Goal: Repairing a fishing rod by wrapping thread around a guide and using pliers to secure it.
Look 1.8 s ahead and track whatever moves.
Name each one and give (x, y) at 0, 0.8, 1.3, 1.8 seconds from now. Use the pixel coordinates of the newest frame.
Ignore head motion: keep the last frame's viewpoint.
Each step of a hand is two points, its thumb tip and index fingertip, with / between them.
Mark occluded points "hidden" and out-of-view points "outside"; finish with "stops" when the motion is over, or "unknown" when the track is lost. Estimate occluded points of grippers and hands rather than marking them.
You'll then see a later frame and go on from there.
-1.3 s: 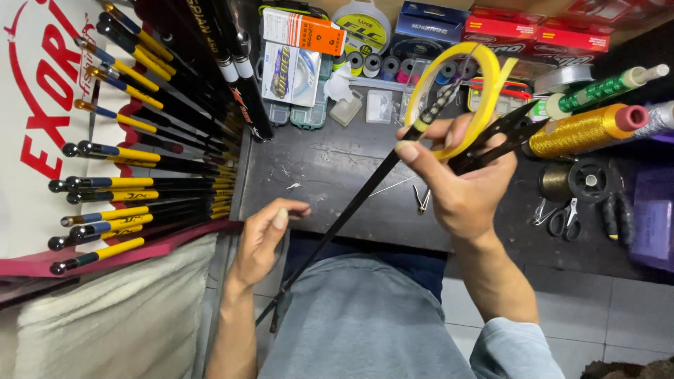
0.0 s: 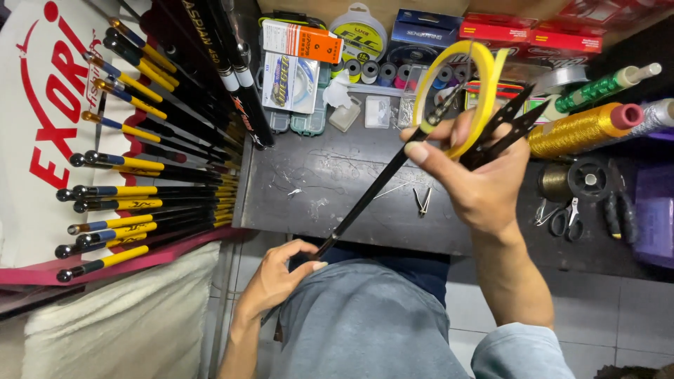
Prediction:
black telescopic fishing rod: (366, 196) (398, 194) (418, 182) (408, 193)
yellow tape roll: (457, 99) (449, 143) (479, 120) (466, 131)
black pliers: (503, 128) (488, 184) (534, 162) (525, 168)
left hand: (322, 263)/(320, 256) (399, 214)/(389, 184) (411, 200)/(419, 173) (418, 202)/(404, 158)
right hand: (413, 150)/(449, 149) (413, 190)/(448, 191) (431, 176)/(468, 175) (434, 182)/(472, 180)

